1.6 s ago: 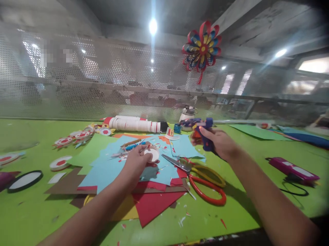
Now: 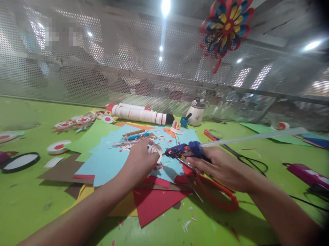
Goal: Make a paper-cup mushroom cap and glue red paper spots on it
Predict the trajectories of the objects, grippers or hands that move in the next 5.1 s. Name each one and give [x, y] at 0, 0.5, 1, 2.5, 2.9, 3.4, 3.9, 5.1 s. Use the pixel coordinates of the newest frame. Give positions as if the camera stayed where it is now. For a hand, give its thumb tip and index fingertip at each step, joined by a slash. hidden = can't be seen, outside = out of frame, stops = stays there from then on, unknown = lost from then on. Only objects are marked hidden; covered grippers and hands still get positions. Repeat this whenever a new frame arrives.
white paper-cup mushroom cap: [156, 153] [156, 154] [156, 153] [156, 153] [151, 147] [160, 153] [167, 156] [163, 170]
blue hot glue gun: [188, 151] [188, 151] [188, 151] hidden [220, 145] stops
left hand: [155, 157]/[159, 148] [154, 157]/[158, 149] [154, 157]/[157, 150] [157, 155]/[159, 143] [153, 150]/[153, 142] [161, 149]/[165, 145] [159, 140]/[171, 144] [164, 140]/[173, 164]

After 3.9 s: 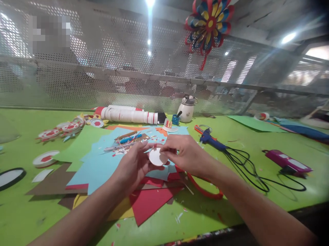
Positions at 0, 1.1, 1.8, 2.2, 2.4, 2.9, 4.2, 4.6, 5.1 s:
white paper-cup mushroom cap: [158, 157] [155, 170] [154, 158] [157, 165] [158, 166] [160, 169] [161, 166] [161, 166] [157, 160]
left hand: [149, 143]/[161, 145] [154, 142]/[165, 164] [157, 152]/[160, 152] [162, 165]/[165, 158] [159, 167]/[165, 158] [162, 169]/[164, 160] [162, 169]/[167, 162] [163, 168]/[167, 161] [158, 162]/[161, 152]
right hand: [166, 152]/[162, 157] [160, 171]/[161, 174] [172, 161]/[173, 161] [170, 169]/[173, 169] [167, 173]/[172, 173] [167, 175]/[172, 178] [167, 175]/[172, 177] [168, 175]/[173, 177] [169, 162]/[176, 170]

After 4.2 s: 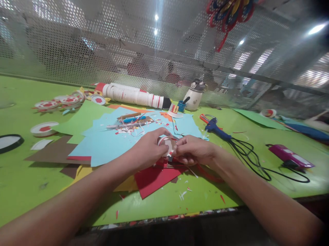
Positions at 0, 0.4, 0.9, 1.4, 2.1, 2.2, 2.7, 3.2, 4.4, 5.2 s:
white paper-cup mushroom cap: [168, 147] [167, 146] [164, 140] [163, 136] [165, 135] [166, 135] [167, 138] [168, 141] [164, 138] [168, 144]
left hand: [169, 149]/[174, 143] [170, 149]/[174, 143] [165, 142]/[168, 133] [165, 140]/[166, 126] [168, 135]/[167, 125] [166, 136]/[167, 127] [165, 139]/[166, 131] [166, 141]/[168, 133] [166, 141]/[169, 132] [171, 147]/[169, 137]
right hand: [173, 156]/[177, 158] [173, 156]/[178, 158] [177, 143]/[183, 152] [178, 141]/[179, 147] [180, 136]/[179, 144] [179, 137]/[179, 146] [175, 139]/[175, 143] [176, 142]/[178, 148] [171, 138]/[173, 143] [176, 138]/[175, 138]

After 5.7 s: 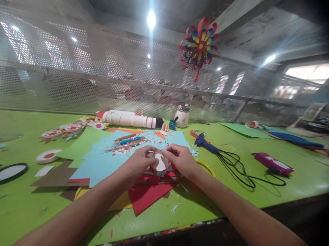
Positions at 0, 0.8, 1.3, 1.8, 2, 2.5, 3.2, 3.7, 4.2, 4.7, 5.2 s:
left hand: [160, 163]/[160, 153] [164, 163]/[162, 154] [164, 162]/[162, 151] [163, 160]/[160, 151] [162, 162]/[162, 153] [161, 156]/[159, 153] [156, 162]/[163, 155] [159, 163]/[164, 157] [158, 163]/[163, 158] stops
right hand: [161, 152]/[164, 157] [164, 149]/[166, 156] [164, 152]/[165, 154] [169, 142]/[165, 154] [167, 145]/[165, 157] [161, 154]/[164, 158] [164, 151]/[165, 154] [161, 152]/[163, 155] [163, 151]/[166, 154] stops

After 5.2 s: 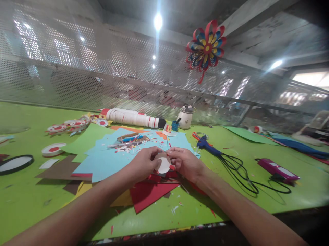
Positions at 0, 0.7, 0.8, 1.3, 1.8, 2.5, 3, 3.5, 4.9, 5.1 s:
white paper-cup mushroom cap: [163, 165] [163, 163] [163, 163] [163, 158] [158, 155] [162, 165] [163, 166] [163, 166] [160, 165] [161, 161]
left hand: [161, 164]/[166, 160] [164, 163]/[164, 154] [165, 162]/[164, 154] [165, 158]/[161, 152] [158, 156]/[158, 148] [163, 161]/[162, 158] [161, 160]/[161, 161] [162, 161]/[163, 161] [160, 161]/[160, 151] [164, 158]/[161, 150]
right hand: [167, 153]/[169, 154] [167, 153]/[166, 149] [167, 153]/[166, 148] [169, 148]/[169, 144] [166, 152]/[164, 151] [161, 154]/[165, 158] [162, 153]/[167, 158] [164, 157]/[168, 157] [162, 157]/[163, 154] [164, 153]/[166, 149]

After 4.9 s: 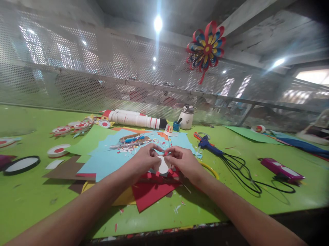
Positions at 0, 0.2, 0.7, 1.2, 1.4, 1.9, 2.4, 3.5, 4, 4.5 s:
white paper-cup mushroom cap: [162, 165] [163, 161] [162, 159] [165, 166] [165, 167] [166, 168] [166, 169] [135, 136] [115, 136] [94, 136]
left hand: [162, 161]/[162, 152] [166, 158]/[163, 151] [163, 154]/[161, 153] [167, 161]/[163, 155] [166, 162]/[164, 155] [164, 164]/[164, 152] [164, 165]/[165, 153] [134, 130]/[134, 129] unknown
right hand: [164, 157]/[165, 154] [165, 153]/[168, 149] [165, 154]/[166, 149] [163, 155]/[166, 160] [164, 155]/[166, 161] [164, 155]/[167, 160] [165, 158]/[168, 160] [169, 151]/[171, 158] [168, 153]/[169, 159] [168, 152]/[168, 160]

